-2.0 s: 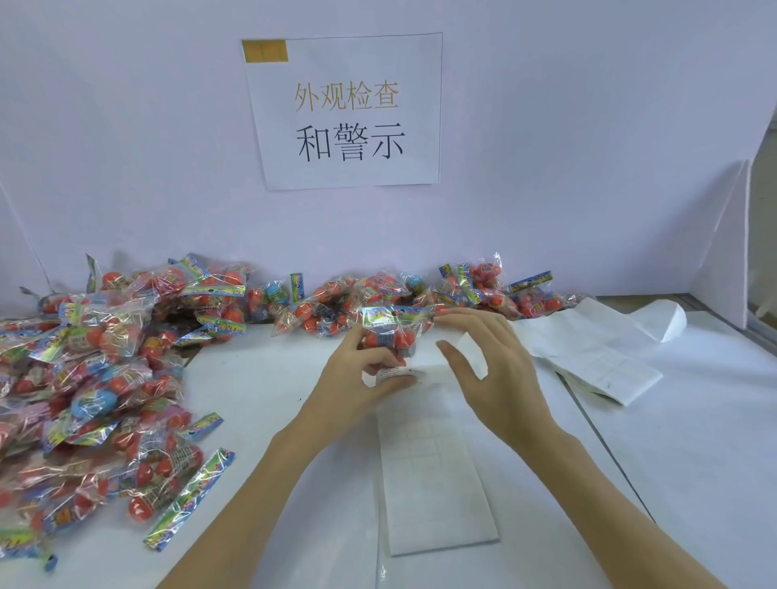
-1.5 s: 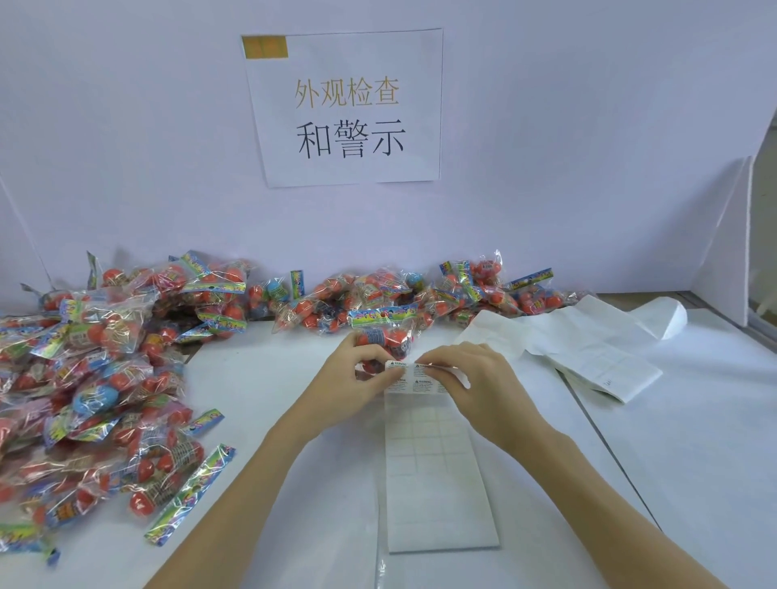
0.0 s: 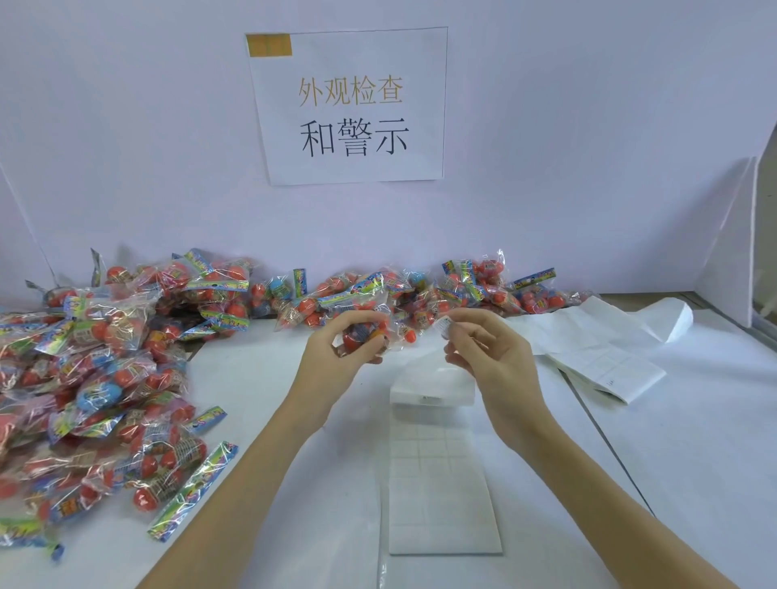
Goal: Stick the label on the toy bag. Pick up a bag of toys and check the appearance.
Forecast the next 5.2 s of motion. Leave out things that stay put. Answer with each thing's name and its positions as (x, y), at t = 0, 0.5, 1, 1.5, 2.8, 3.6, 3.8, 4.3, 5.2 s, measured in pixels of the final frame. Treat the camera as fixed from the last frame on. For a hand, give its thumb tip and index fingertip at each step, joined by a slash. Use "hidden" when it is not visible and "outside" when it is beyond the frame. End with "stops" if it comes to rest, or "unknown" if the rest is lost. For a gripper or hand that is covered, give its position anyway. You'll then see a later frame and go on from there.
clear bag of toy eggs: (362, 325) (388, 324) (396, 328) (398, 330) hidden hidden hidden hidden hidden
small white warning label: (446, 329) (421, 349) (419, 357) (421, 354) hidden hidden hidden hidden hidden
clear bag of red and blue toy eggs: (301, 311) (301, 311) (301, 311) (301, 311) (301, 311) (304, 339) (335, 321) (410, 321) (428, 362)
left hand: (383, 337)/(385, 316) (401, 360)/(412, 315) (410, 356)/(422, 327) (414, 351)/(414, 328) (284, 354)/(263, 331) (308, 355)/(299, 345) (319, 310)/(328, 321) (380, 321)/(395, 306) (394, 322)/(390, 327)
right hand: (452, 330)/(445, 321) (432, 346)/(435, 306) (430, 354)/(432, 311) (433, 341)/(448, 311) (546, 279)/(515, 250) (498, 305)/(468, 289) (494, 304)/(466, 291) (439, 338)/(421, 327) (447, 322)/(420, 330)

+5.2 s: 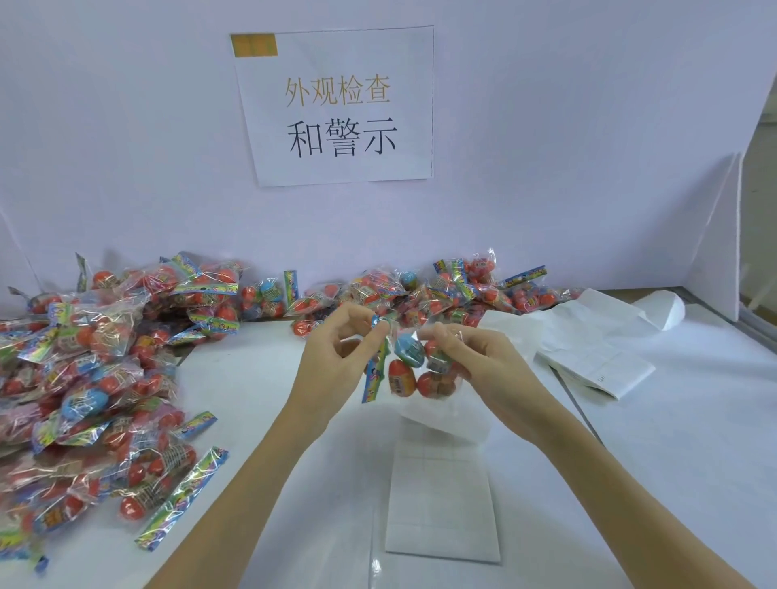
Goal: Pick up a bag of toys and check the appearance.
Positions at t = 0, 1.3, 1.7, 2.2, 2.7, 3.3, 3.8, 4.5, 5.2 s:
clear bag of red and blue toy eggs: (415, 363) (405, 322) (399, 339) (401, 360) (399, 326) (404, 359) (398, 348) (402, 334) (359, 316)
left hand: (383, 323)/(380, 328) (371, 332)/(378, 335) (367, 315)/(379, 332) (376, 322)/(384, 325) (377, 324)/(392, 323) (385, 339)/(383, 330) (367, 322)/(368, 331) (360, 331)/(372, 309) (348, 337)/(375, 337)
right hand: (436, 322)/(410, 330) (440, 343)/(434, 322) (438, 354)/(433, 323) (442, 324)/(419, 335) (452, 313)/(424, 303) (432, 337)/(422, 348) (430, 339)/(416, 340) (422, 372)/(409, 348) (419, 418)/(421, 356)

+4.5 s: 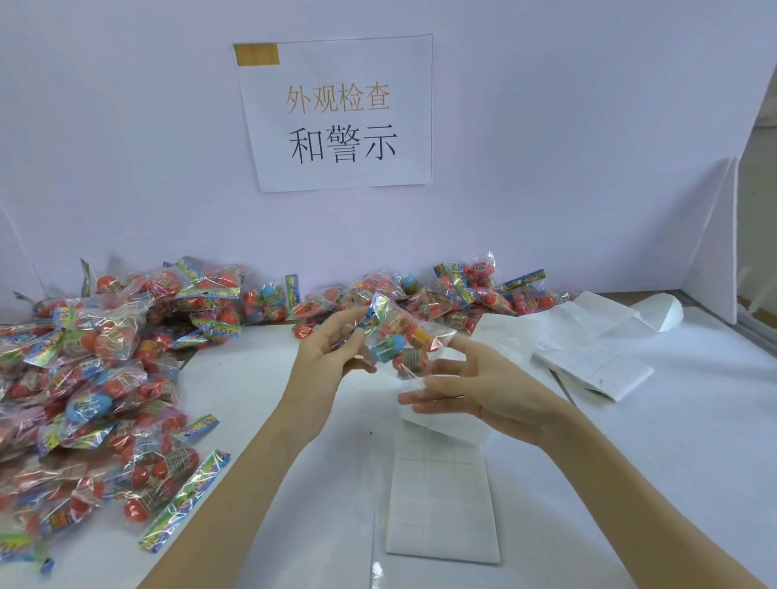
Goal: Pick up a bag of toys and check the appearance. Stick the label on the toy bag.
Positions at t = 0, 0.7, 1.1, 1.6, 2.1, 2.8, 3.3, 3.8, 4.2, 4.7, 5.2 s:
long white label backing strip: (444, 425) (454, 426) (443, 416) (425, 394) (419, 395) (435, 420) stops
clear bag of red and blue toy eggs: (402, 338) (359, 319) (394, 327) (383, 324) (385, 329) (390, 322) (402, 328) (402, 326) (411, 324) hidden hidden
left hand: (361, 334)/(373, 313) (348, 340)/(375, 340) (428, 391)/(422, 356) (399, 360)/(394, 364) (396, 355)/(395, 372) (387, 346)/(403, 317) (407, 354)/(418, 327) (409, 352)/(391, 311) (413, 353)/(364, 285) (339, 359)/(326, 328) (340, 364)/(310, 352)
right hand: (422, 375)/(409, 351) (419, 420)/(421, 359) (426, 380)/(428, 351) (430, 371)/(430, 357) (428, 371)/(411, 351) (434, 347)/(426, 309) (428, 356)/(437, 309) (418, 346)/(417, 348) (415, 348)/(406, 364) (537, 280)/(487, 257) (480, 302)/(443, 294)

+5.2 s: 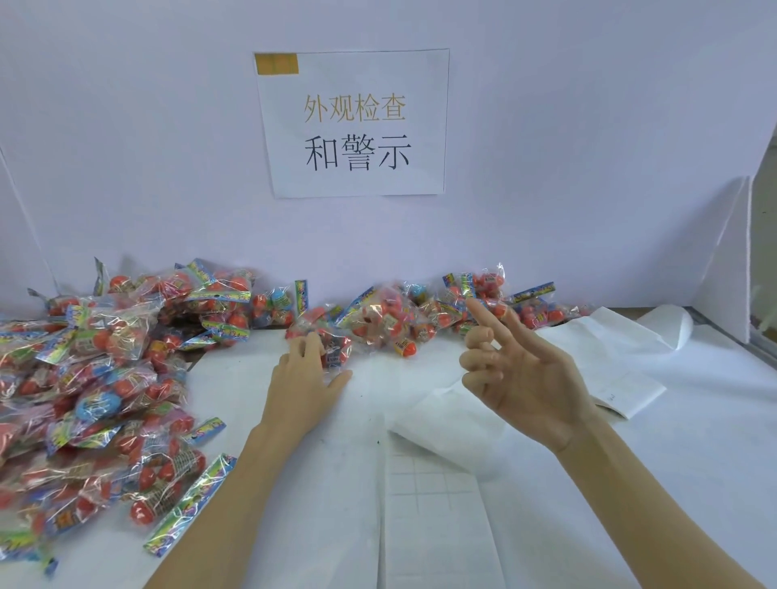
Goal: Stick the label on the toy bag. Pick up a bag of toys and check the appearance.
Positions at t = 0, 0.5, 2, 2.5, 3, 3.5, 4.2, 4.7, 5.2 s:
clear bag of red and dark blue toy eggs: (325, 346) (426, 346) (431, 355) (434, 348) (441, 346) (415, 352) (415, 343) (404, 347) (379, 349)
left hand: (347, 371)/(318, 358) (426, 381)/(420, 324) (419, 394)/(419, 337) (392, 354)/(397, 354) (399, 346)/(405, 353) (372, 336)/(384, 341) (369, 330)/(369, 340) (397, 348)/(393, 330) (347, 322)/(360, 339)
right hand: (493, 314)/(456, 305) (476, 316)/(436, 334) (458, 339)/(453, 359) (465, 326)/(454, 331) (435, 362)/(431, 346) (449, 344)/(429, 363) (430, 376)/(430, 362) (443, 348)/(427, 358) (470, 345)/(454, 359)

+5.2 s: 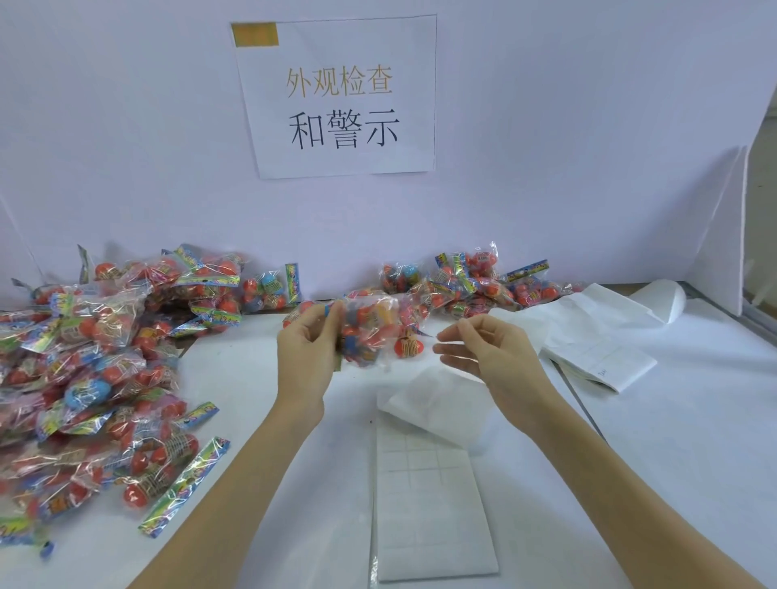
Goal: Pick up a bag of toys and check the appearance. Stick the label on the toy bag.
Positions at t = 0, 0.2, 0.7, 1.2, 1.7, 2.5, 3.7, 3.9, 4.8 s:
long white label backing strip: (437, 408) (437, 408) (437, 408) (437, 408) (437, 408) (425, 384) (415, 382) stops
clear bag of red and dark blue toy eggs: (367, 328) (376, 330) (394, 324) (395, 321) (387, 321) (390, 335) (383, 336) (387, 338) (383, 332)
left hand: (336, 303)/(351, 320) (337, 308)/(349, 323) (352, 296)/(362, 333) (391, 331)/(388, 310) (392, 335)/(390, 329) (418, 361)/(421, 344) (398, 356)/(387, 370) (404, 357)/(392, 373) (377, 363)/(394, 371)
right hand: (461, 323)/(445, 337) (418, 333)/(404, 359) (419, 340)/(408, 365) (428, 324)/(416, 341) (390, 402)/(384, 346) (430, 352)/(426, 352) (432, 350)/(416, 334) (411, 362)/(398, 348) (407, 372)/(398, 371)

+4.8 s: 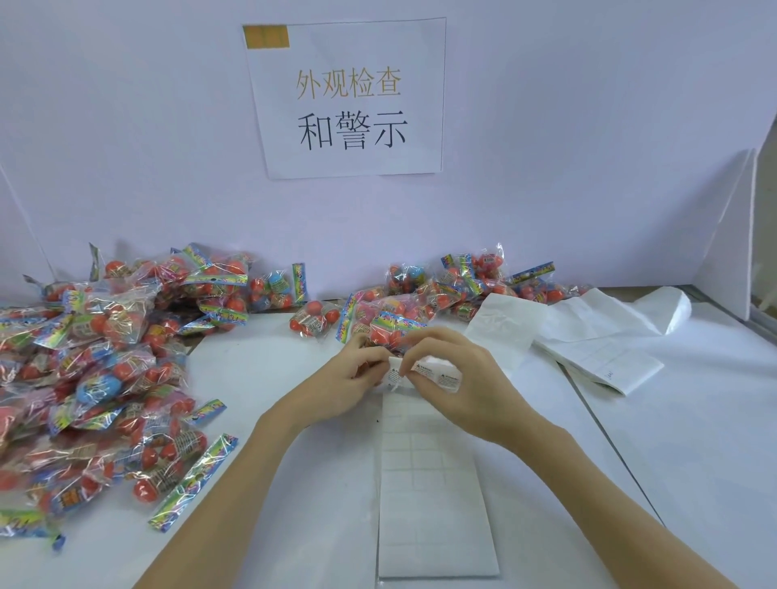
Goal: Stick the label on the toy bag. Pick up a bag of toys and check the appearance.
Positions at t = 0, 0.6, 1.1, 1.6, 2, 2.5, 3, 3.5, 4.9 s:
long white label backing strip: (422, 386) (435, 409) stops
clear bag of red and dark blue toy eggs: (390, 332) (390, 323) (397, 325) (406, 331) (407, 333) (404, 325) (411, 323) hidden hidden
small white warning label: hidden (431, 341) (445, 338) (423, 353) (422, 356) (418, 347) hidden hidden hidden
clear bag of red toy eggs: hidden hidden hidden hidden hidden hidden hidden (391, 320) (420, 353)
left hand: (384, 363)/(401, 371) (381, 330)/(398, 308) (406, 342)/(400, 291) (402, 342)/(417, 303) (418, 349)/(417, 304) (415, 342)/(407, 296) (421, 346)/(373, 268) (365, 356)/(361, 321) (401, 330)/(399, 335)
right hand: (414, 372)/(405, 370) (448, 341)/(433, 320) (461, 337)/(452, 300) (437, 349)/(442, 296) (434, 352)/(438, 299) (423, 338)/(424, 345) (430, 335)/(418, 342) (586, 257)/(548, 230) (446, 320)/(433, 320)

